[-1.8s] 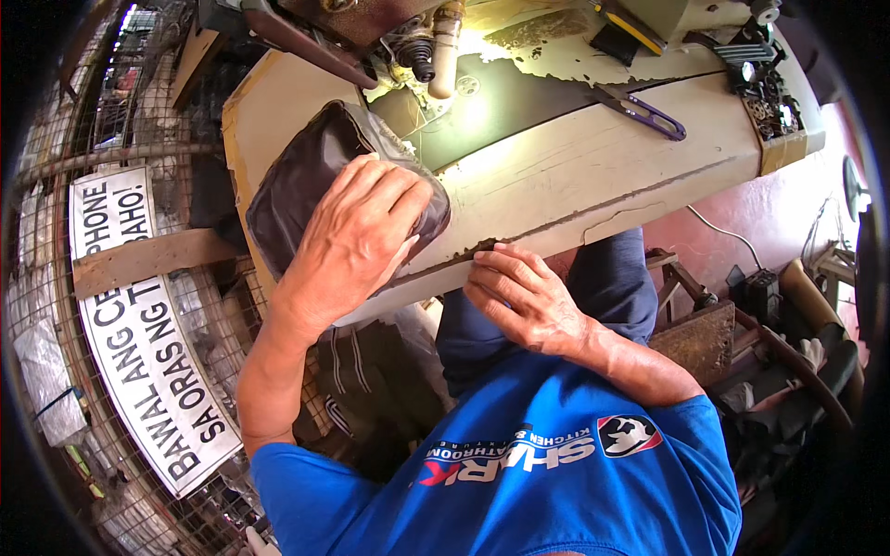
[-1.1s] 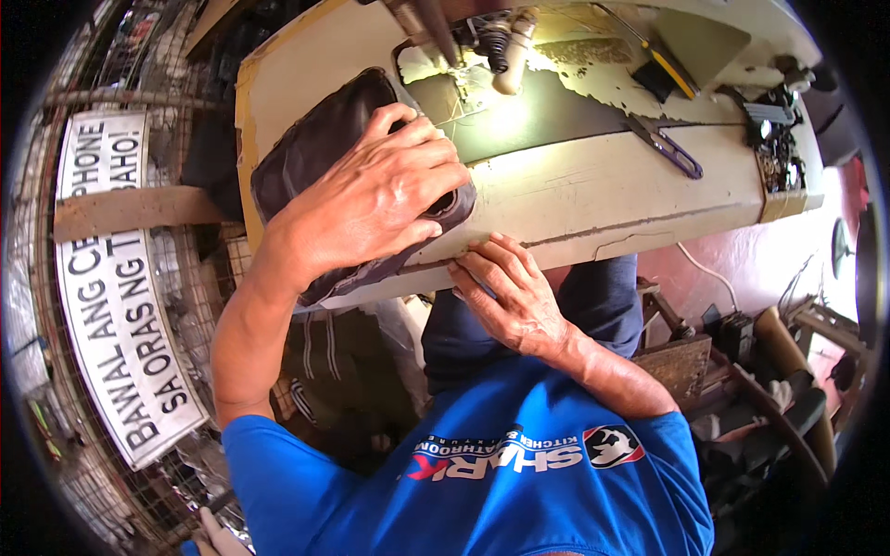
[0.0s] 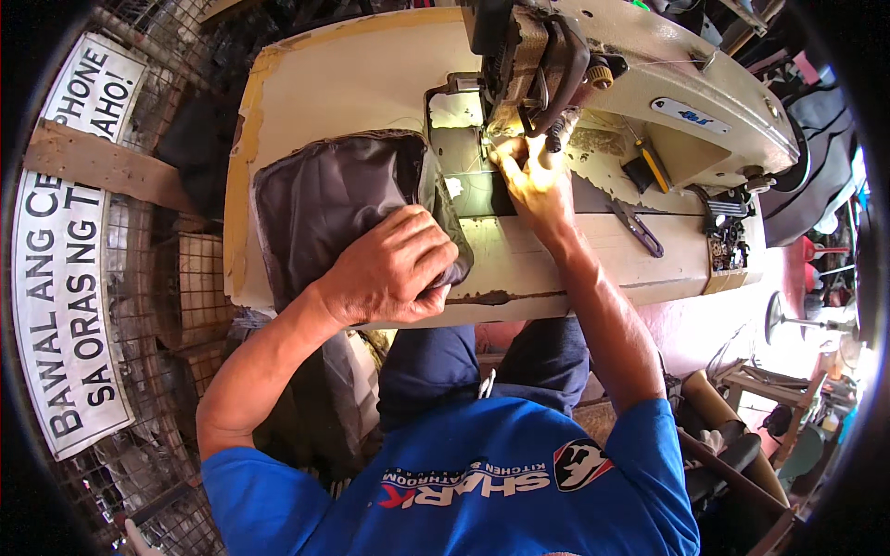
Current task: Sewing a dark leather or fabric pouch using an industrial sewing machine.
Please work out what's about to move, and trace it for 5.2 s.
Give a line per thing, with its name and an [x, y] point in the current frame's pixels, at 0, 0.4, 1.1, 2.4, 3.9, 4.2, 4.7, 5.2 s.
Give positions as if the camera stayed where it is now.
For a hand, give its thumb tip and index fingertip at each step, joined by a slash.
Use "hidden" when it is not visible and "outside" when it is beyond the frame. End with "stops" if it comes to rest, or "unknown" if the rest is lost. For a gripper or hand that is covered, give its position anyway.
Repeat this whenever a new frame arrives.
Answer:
dark fabric pouch: [355, 215] [375, 213] [403, 152] [395, 164] [402, 157] [395, 156] [389, 136] [396, 133]
left hand: [434, 282]/[449, 252] [455, 292]/[473, 267] [459, 223]/[479, 201] [460, 235]/[488, 210] [452, 204]/[480, 192] [455, 208]/[479, 194] [470, 195]/[472, 180] [461, 187]/[475, 162]
right hand: [502, 155]/[501, 144] [524, 186]/[496, 163] [531, 161]/[522, 146] [511, 191]/[515, 179] [456, 284]/[460, 234] [457, 285]/[466, 240] [457, 271]/[467, 215] [455, 264]/[467, 209]

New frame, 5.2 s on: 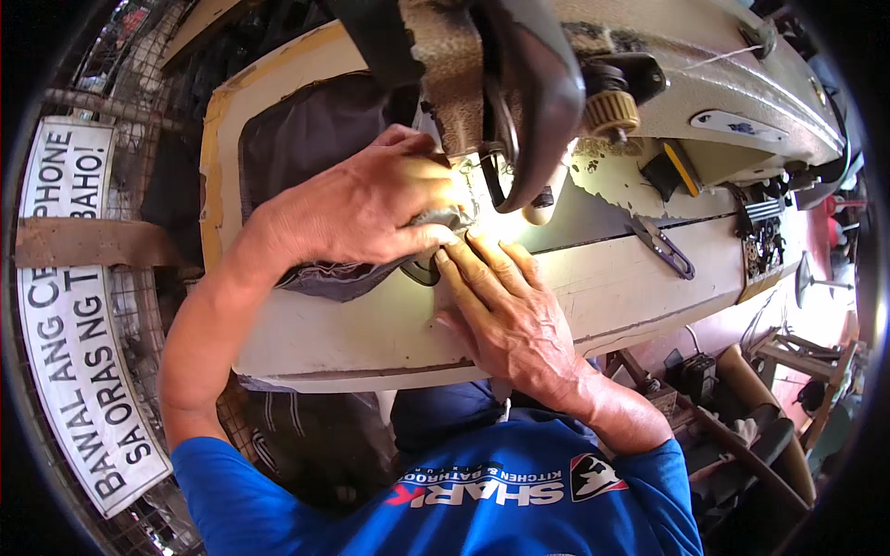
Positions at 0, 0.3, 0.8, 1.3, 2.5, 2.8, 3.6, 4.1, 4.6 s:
left hand: [438, 236]/[452, 200] [437, 212]/[442, 172] [428, 235]/[455, 190] [425, 246]/[453, 207] [410, 214]/[441, 186] [399, 217]/[417, 193] [415, 210]/[446, 181] [415, 210]/[442, 181] [403, 201]/[437, 182]
right hand: [447, 321]/[452, 255] [479, 272]/[475, 220] [482, 281]/[472, 227] [492, 275]/[480, 220] [484, 252]/[478, 210] [475, 263]/[466, 210] [482, 254]/[480, 240] [486, 239]/[480, 220] [490, 242]/[485, 193]

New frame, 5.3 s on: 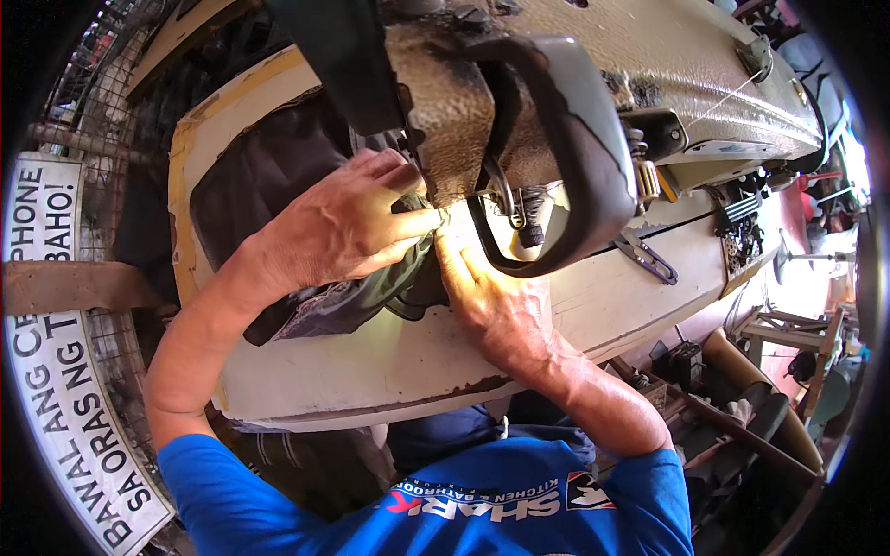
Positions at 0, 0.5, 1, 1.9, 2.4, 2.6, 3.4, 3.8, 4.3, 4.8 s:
dark fabric pouch: [313, 215] [313, 233] [315, 249] [314, 254] [318, 270] [318, 272] [327, 280] [340, 298] [343, 303] [343, 310]
left hand: [395, 243]/[429, 217] [408, 244]/[436, 216] [400, 239]/[440, 218] [403, 245]/[427, 227] [415, 239]/[428, 225] [415, 230]/[427, 219] [418, 221]/[427, 212] [414, 224]/[428, 212] stops
right hand: [461, 275]/[452, 227] [465, 269]/[454, 225] [468, 270]/[456, 215] [448, 285]/[431, 248] [722, 245]/[732, 208] unknown

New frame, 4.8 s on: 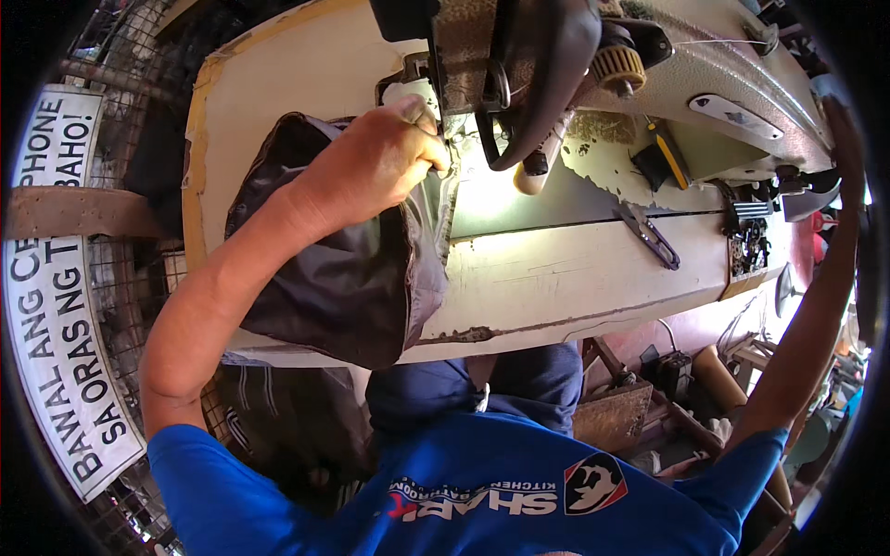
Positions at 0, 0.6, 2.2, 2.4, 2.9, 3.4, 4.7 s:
dark fabric pouch: [342, 239] [344, 233] [358, 239] [354, 246] [357, 242] [364, 242] [363, 231]
left hand: [423, 170]/[439, 167] [383, 349]/[457, 310] [407, 254]/[435, 204] [413, 256]/[440, 198] [424, 247]/[439, 197] [411, 242]/[454, 193] [419, 226]/[448, 185]
right hand: [829, 137]/[823, 104] [473, 387]/[459, 357] [455, 373]/[445, 340] [462, 370]/[450, 337] [481, 352]/[469, 321] [479, 356]/[469, 322] [485, 337]/[476, 301]

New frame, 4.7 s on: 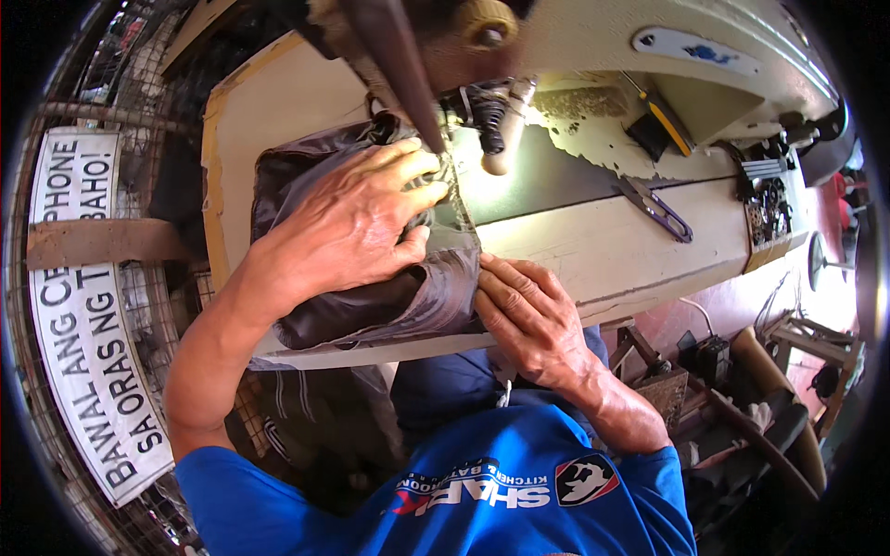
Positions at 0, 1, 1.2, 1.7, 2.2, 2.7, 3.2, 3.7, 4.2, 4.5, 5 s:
dark fabric pouch: [364, 234] [372, 220] [374, 223] [367, 219] [363, 214] [360, 212] [360, 216] [354, 190] [350, 172] [343, 178] [374, 200]
left hand: [416, 224]/[441, 181] [417, 291]/[462, 257] [416, 288]/[458, 260] [424, 288]/[457, 255] [429, 295]/[437, 249] [423, 297]/[453, 235] [439, 307]/[456, 239] [436, 283]/[443, 224] [425, 256]/[439, 193] [408, 254]/[428, 202] [410, 255]/[435, 196]
right hand: [494, 329]/[480, 293] [485, 336]/[482, 295] [494, 334]/[493, 304] [516, 333]/[505, 307] [483, 316]/[475, 279] [493, 321]/[477, 287] [501, 317]/[485, 290] [500, 308]/[479, 270] [490, 293]/[469, 249] [486, 293]/[466, 245] [480, 294]/[469, 250]

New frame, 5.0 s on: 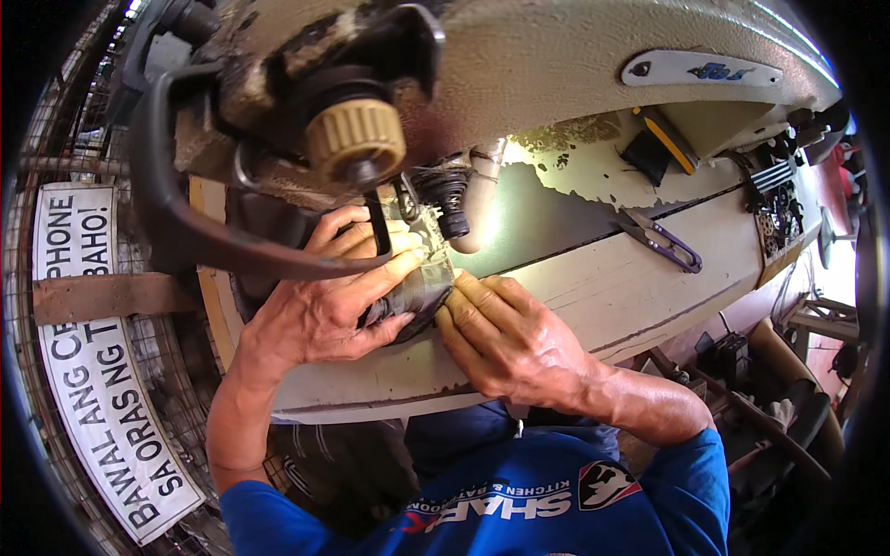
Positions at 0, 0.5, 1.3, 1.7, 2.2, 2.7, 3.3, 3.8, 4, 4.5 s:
dark fabric pouch: [355, 264] [326, 233] [318, 217] [315, 211] [317, 217] [316, 207] stops
left hand: [399, 317]/[417, 255] [412, 315]/[429, 253] [405, 291]/[394, 239] [395, 281]/[404, 222] [389, 274]/[411, 231] [392, 265]/[412, 233] [400, 261]/[409, 239] [399, 265]/[410, 238] [397, 262]/[409, 238] [398, 260]/[413, 229]
right hand: [475, 350]/[458, 307] [473, 342]/[452, 313] [468, 305]/[450, 289] [474, 319]/[442, 278] [471, 336]/[447, 284] [471, 332]/[442, 277] [474, 329]/[445, 278] [468, 334]/[445, 286] [470, 320]/[451, 287] [471, 322]/[446, 277]

